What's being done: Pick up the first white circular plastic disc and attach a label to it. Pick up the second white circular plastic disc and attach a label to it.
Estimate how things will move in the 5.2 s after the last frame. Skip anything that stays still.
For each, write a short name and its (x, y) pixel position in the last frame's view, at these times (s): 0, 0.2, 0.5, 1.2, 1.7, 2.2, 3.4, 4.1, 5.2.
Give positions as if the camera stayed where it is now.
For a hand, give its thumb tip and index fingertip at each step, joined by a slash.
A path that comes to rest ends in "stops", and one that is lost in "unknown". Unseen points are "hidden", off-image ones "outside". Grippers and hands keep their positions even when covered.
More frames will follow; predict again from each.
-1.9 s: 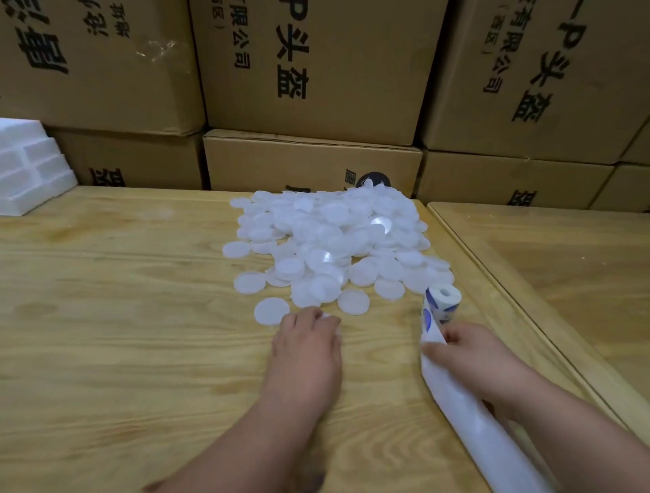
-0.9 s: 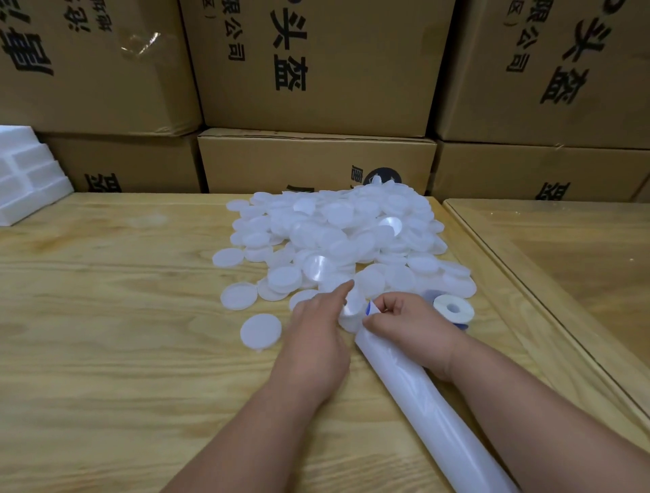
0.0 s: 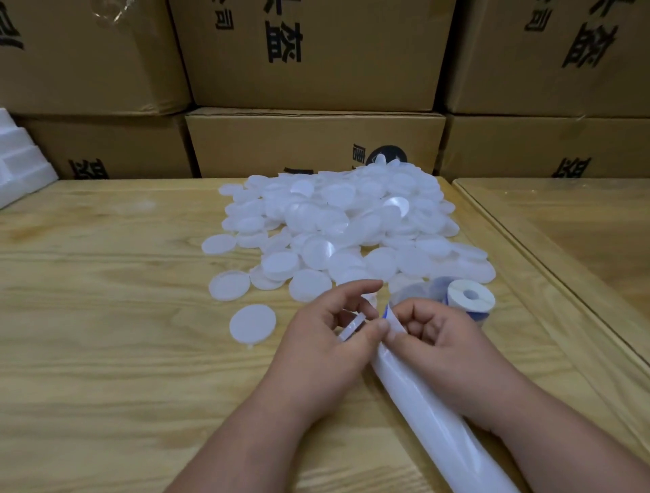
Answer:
white plastic disc: (351, 326) (339, 320) (305, 307) (325, 315) (324, 316) (328, 307) (357, 318) (321, 296) (136, 306)
round blue and white label: (389, 315) (371, 311) (352, 298) (374, 317) (372, 319) (390, 303) (360, 322) (321, 296) (137, 303)
left hand: (385, 322)/(387, 282) (360, 308)/(374, 287) (324, 294)/(342, 280) (347, 304)/(370, 301) (351, 307)/(372, 301) (314, 284)/(331, 273) (360, 308)/(373, 287) (335, 301)/(330, 265) (183, 283)/(135, 270)
right hand: (374, 331)/(380, 340) (389, 333)/(387, 317) (403, 335)/(396, 300) (395, 314)/(391, 300) (394, 317)/(387, 302) (407, 308)/(401, 315) (377, 316)/(373, 334) (375, 318)/(372, 292) (391, 335)/(379, 322)

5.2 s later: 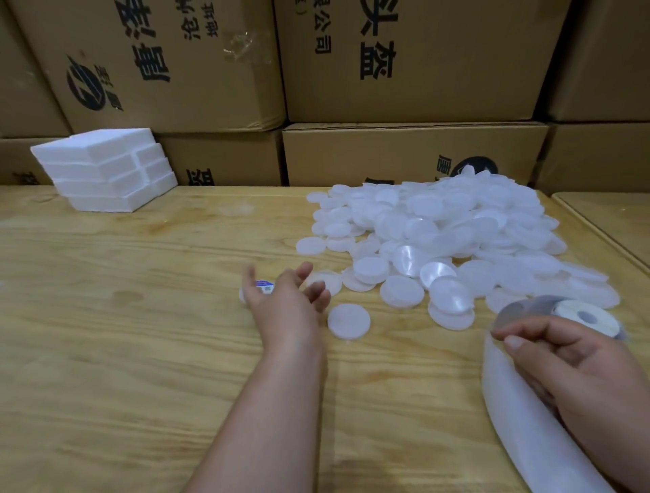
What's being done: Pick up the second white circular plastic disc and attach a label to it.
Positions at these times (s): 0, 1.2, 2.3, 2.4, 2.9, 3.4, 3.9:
white plastic disc: (348, 321) (476, 353) (456, 339) (456, 339) (410, 311) (438, 325) (444, 320)
label roll with trailing backing strip: (586, 320) (599, 317) (597, 324) (597, 324) (588, 319) (579, 309) (579, 317)
round blue and white label: hidden hidden (503, 330) (499, 332) (452, 301) (490, 333) (486, 324)
left hand: (291, 276)/(252, 261) (474, 355)/(519, 295) (498, 340)/(497, 310) (494, 339)/(496, 312) (427, 301)/(446, 290) (465, 324)/(488, 317) (468, 312)/(485, 296)
right hand: (507, 347)/(491, 332) (517, 311)/(507, 341) (507, 359)/(489, 341) (505, 361)/(484, 339) (527, 358)/(524, 334) (505, 338)/(518, 327) (510, 339)/(522, 340)

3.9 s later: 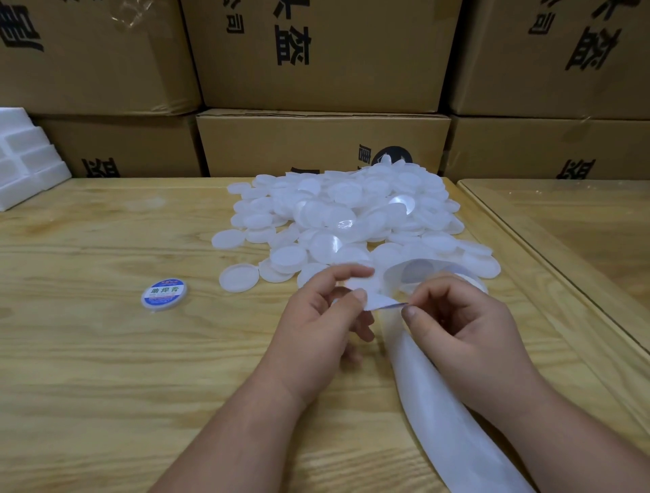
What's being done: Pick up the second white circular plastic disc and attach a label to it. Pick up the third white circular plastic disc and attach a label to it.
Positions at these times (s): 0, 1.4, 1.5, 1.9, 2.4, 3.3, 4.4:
white plastic disc: (337, 303) (367, 310) (366, 309) (368, 309) (341, 291) (182, 276) (169, 300)
white plastic disc: (239, 278) (239, 278) (239, 278) (239, 278) (239, 278) (239, 278) (263, 289)
round blue and white label: (381, 302) (369, 312) (369, 311) (370, 310) (342, 290) (182, 275) (169, 299)
left hand: (364, 292)/(379, 276) (367, 306)/(387, 283) (370, 305)/(388, 282) (369, 309)/(387, 283) (358, 291)/(350, 264) (203, 271)/(149, 260) (274, 292)/(260, 252)
right hand: (403, 313)/(410, 313) (384, 311)/(380, 326) (388, 310)/(381, 325) (390, 307)/(382, 318) (398, 306)/(378, 302) (397, 309)/(385, 309) (418, 291)/(411, 304)

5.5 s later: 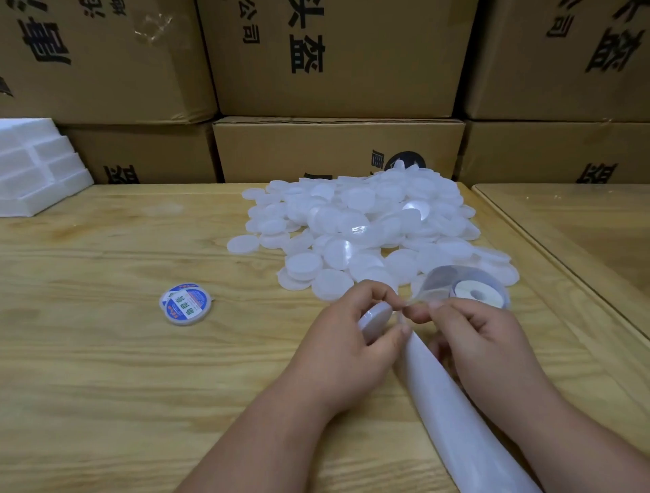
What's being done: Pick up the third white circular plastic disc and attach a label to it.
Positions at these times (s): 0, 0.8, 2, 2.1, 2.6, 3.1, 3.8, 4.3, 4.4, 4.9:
white plastic disc: (374, 320) (389, 338) (373, 322) (372, 323) (371, 322) (360, 312) (344, 303) (359, 316) (354, 316) (357, 285)
round blue and white label: hidden hidden hidden hidden hidden (392, 320) (388, 315) (404, 294) (408, 291) (447, 263)
left hand: (406, 325)/(402, 308) (434, 364)/(425, 334) (399, 325)/(403, 316) (401, 323)/(402, 316) (407, 325)/(401, 312) (381, 313)/(385, 301) (364, 313)/(375, 295) (355, 291)/(377, 287) (342, 299)/(365, 284) (336, 272)/(360, 249)
right hand: (435, 305)/(409, 312) (439, 298)/(436, 318) (401, 337)/(410, 350) (401, 335)/(411, 348) (400, 340)/(399, 343) (433, 346)/(417, 310) (413, 325)/(404, 319) (418, 310)/(423, 304) (421, 308)/(426, 307) (454, 281)/(466, 292)

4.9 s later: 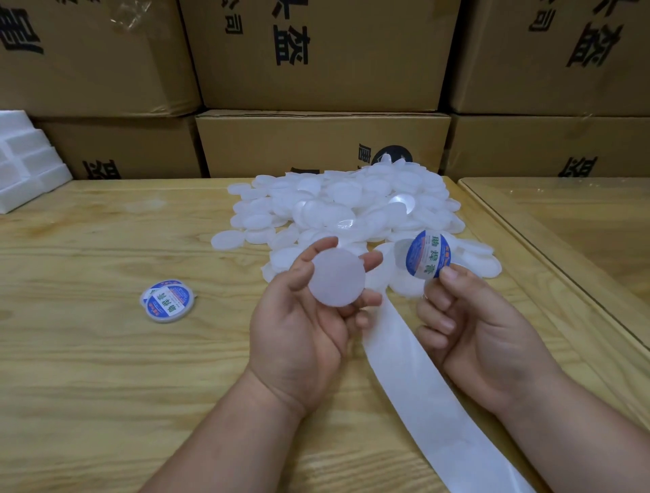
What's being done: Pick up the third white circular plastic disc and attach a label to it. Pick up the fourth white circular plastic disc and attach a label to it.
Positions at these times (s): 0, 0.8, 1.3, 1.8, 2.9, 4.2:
white plastic disc: (337, 278) (373, 312) (379, 311) (375, 312) (176, 289) (204, 318)
label roll with trailing backing strip: (452, 277) (452, 277) (452, 277) (452, 277) (452, 277) (449, 292)
round blue and white label: (429, 255) (388, 301) (381, 311) (376, 311) (176, 288) (204, 317)
left hand: (317, 265)/(341, 242) (366, 295)/(394, 279) (373, 300)/(390, 281) (382, 319)/(391, 282) (195, 283)/(149, 282) (369, 417)/(361, 368)
right hand: (435, 273)/(446, 283) (408, 303)/(410, 317) (396, 311)/(402, 327) (392, 305)/(392, 324) (394, 324)/(387, 336) (377, 368)/(371, 413)

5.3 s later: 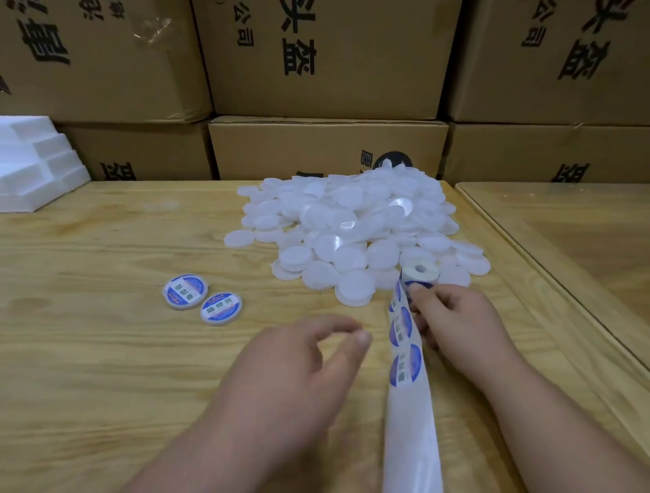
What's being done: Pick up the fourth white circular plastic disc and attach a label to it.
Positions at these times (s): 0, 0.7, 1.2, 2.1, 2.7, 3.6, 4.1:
white plastic disc: (355, 286) (360, 300) (331, 270) (367, 308) (334, 287) (350, 299) (361, 295)
label roll with trailing backing strip: hidden (419, 273) (419, 275) (410, 274) (406, 271) (404, 279) (404, 279)
round blue and white label: hidden (393, 312) (387, 303) (394, 310) (373, 286) (407, 265) (369, 300)

